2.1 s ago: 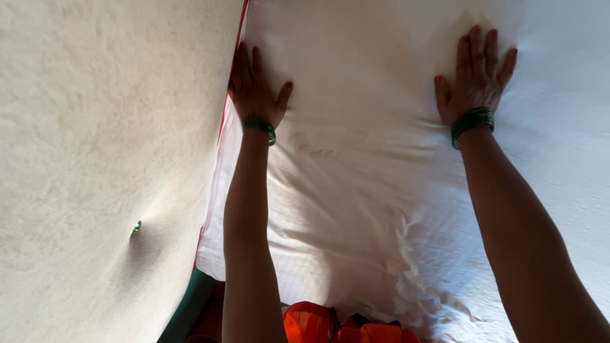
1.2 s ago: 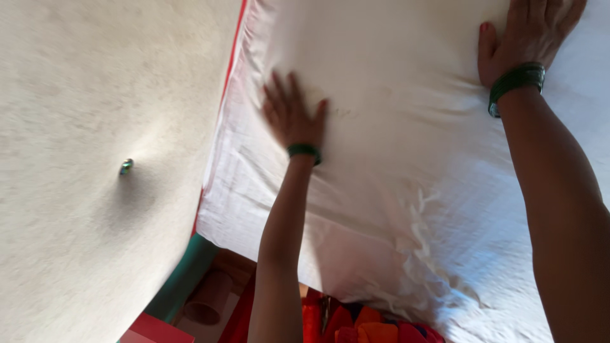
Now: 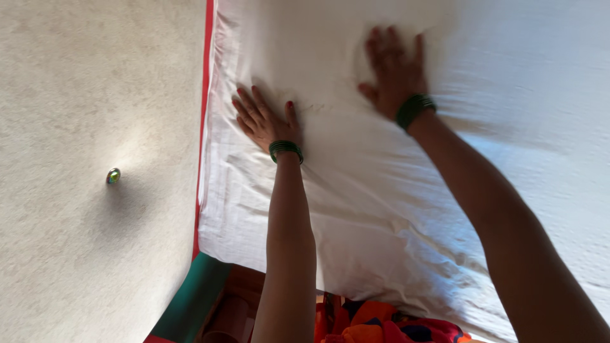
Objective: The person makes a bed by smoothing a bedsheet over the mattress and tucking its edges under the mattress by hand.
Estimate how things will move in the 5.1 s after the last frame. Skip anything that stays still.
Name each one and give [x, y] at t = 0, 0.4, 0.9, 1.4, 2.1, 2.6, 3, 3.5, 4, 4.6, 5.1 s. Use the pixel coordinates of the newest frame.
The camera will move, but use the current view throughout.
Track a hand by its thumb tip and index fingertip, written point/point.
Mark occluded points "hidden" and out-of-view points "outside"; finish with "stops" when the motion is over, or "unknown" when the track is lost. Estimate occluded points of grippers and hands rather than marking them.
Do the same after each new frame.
white bedsheet: [391, 152] [385, 154] [374, 148] [371, 146] [367, 152] [376, 170] [388, 139] [370, 143] [365, 138] [364, 140] [367, 150]
left hand: [289, 101]/[250, 85] [270, 105]/[242, 88] [276, 103]/[245, 88] [275, 103]/[243, 88] [279, 102]/[247, 88] [280, 104]/[247, 88] [278, 103]/[245, 88] [281, 101]/[240, 90] [257, 120]/[219, 112] [263, 83]/[221, 71] [253, 120]/[213, 115]
right hand: [361, 86]/[371, 39] [351, 101]/[345, 61] [338, 74]/[343, 32] [319, 92]/[311, 52] [282, 101]/[268, 67] [341, 126]/[339, 92] [324, 163]/[315, 133] [381, 113]/[409, 79] stops

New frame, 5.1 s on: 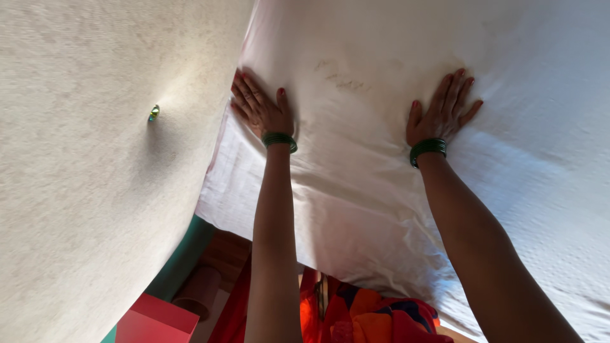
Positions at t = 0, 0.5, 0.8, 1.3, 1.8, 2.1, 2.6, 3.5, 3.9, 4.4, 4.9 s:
white bedsheet: [396, 138] [388, 148] [389, 155] [388, 164] [381, 185] [390, 141] [398, 159] [385, 169] [386, 159] [368, 172] [367, 188]
left hand: [282, 86]/[242, 72] [289, 131]/[247, 118] [284, 130]/[242, 116] stops
right hand: [416, 103]/[452, 74] [419, 105]/[455, 75] [418, 100]/[454, 73] [412, 104]/[440, 72] [375, 165]/[372, 136] [362, 188]/[353, 160] [334, 174]/[325, 145] [406, 158]/[404, 127] [385, 202]/[378, 179] stops

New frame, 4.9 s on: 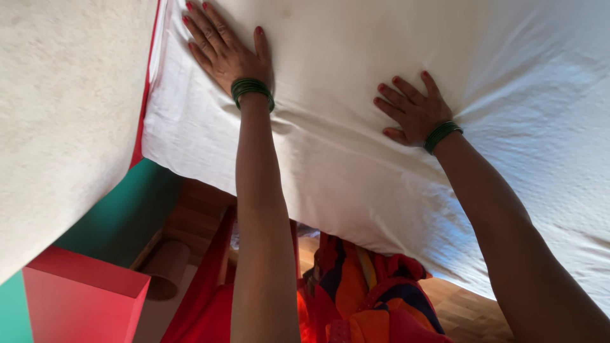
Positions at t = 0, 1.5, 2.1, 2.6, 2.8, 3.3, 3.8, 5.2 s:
white bedsheet: [367, 110] [366, 121] [371, 120] [378, 121] [386, 118] [393, 121] [399, 122] [413, 124]
left hand: [258, 23]/outside [299, 83]/[249, 76] [299, 80]/[250, 72] [296, 81]/[248, 73] [297, 80]/[249, 71] [298, 79]/[251, 71] [294, 79]/[249, 73] [290, 78]/[248, 72]
right hand: [387, 129]/[378, 99] [389, 124]/[382, 94] [386, 125]/[380, 93] [400, 126]/[387, 95] [493, 28]/outside [417, 116]/[421, 75] [507, 45]/[531, 8] [443, 149]/[434, 124]

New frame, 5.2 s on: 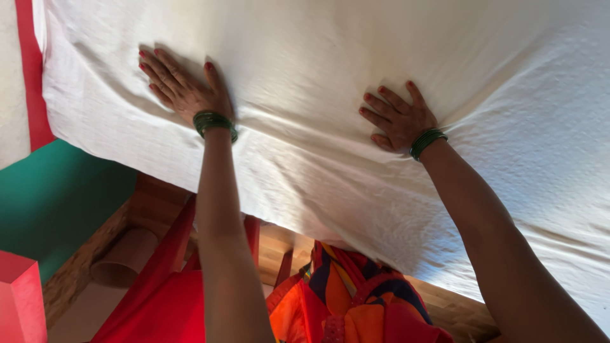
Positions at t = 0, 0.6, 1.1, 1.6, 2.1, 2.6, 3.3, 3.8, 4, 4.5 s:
white bedsheet: [338, 110] [343, 127] [356, 139] [356, 135] [376, 115] [365, 128] [369, 134] [373, 150] [369, 164] [375, 165]
left hand: [206, 59]/[154, 50] [368, 54]/[357, 17] [360, 91]/[358, 49] [356, 89]/[353, 47] [354, 88]/[353, 48] [352, 89]/[353, 48] [358, 88]/[353, 47] [413, 121]/[431, 81] [415, 131]/[434, 96] [406, 148]/[426, 112]
right hand: [373, 137]/[363, 110] [373, 137]/[363, 111] [370, 138]/[361, 108] [368, 143]/[361, 109] [378, 185]/[357, 158] [389, 178]/[373, 149] [385, 189]/[374, 169] [385, 189]/[370, 168] [387, 186]/[373, 167] [391, 172]/[400, 140]

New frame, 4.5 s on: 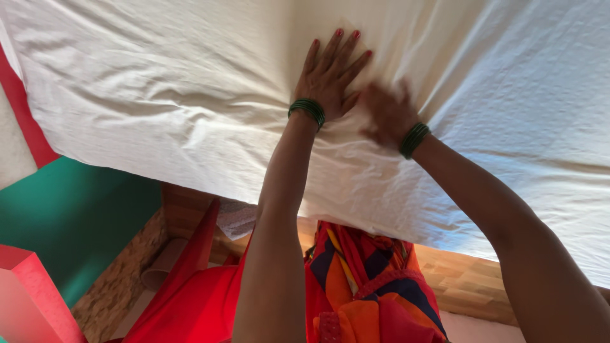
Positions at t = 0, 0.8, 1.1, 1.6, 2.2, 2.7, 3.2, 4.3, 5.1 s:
white bedsheet: [338, 124] [375, 106] [369, 112] [370, 114] [367, 118] [376, 117] [374, 117] [360, 151] [365, 158]
left hand: [359, 95]/[368, 50] [358, 95]/[367, 51] [357, 95]/[365, 51] [358, 95]/[367, 52] [357, 94]/[366, 50] [356, 92]/[365, 50] [357, 89]/[365, 47] [358, 96]/[345, 72] [349, 161]/[362, 131]
right hand: [364, 131]/[366, 93] [464, 75]/[527, 66] [393, 63]/[448, 25] [435, 116]/[493, 103] [398, 159]/[391, 132] [396, 163]/[389, 138] [396, 162]/[389, 138] [399, 158]/[390, 132] [401, 158]/[391, 132]

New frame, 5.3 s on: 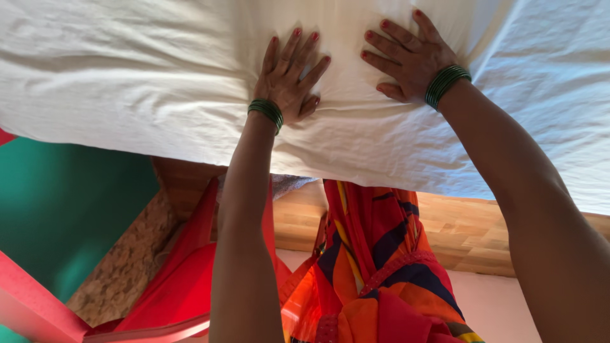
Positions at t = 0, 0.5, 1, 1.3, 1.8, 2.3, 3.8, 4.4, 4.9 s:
white bedsheet: [338, 91] [338, 95] [339, 91] [341, 92] [337, 89] [337, 97] [365, 132] [357, 128] [344, 108]
left hand: [318, 96]/[327, 55] [317, 96]/[332, 59] [316, 94]/[332, 56] [317, 94]/[330, 55] [317, 94]/[330, 56] [320, 95]/[331, 55] [345, 144]/[341, 112] [344, 145]/[341, 115] [343, 152]/[341, 121]
right hand: [382, 86]/[366, 53] [381, 104]/[365, 73] [375, 93]/[360, 58] [369, 64]/[372, 23] [364, 115]/[353, 80] [367, 111]/[355, 78] [370, 102]/[375, 79] [366, 105]/[360, 75] [363, 113]/[352, 77]

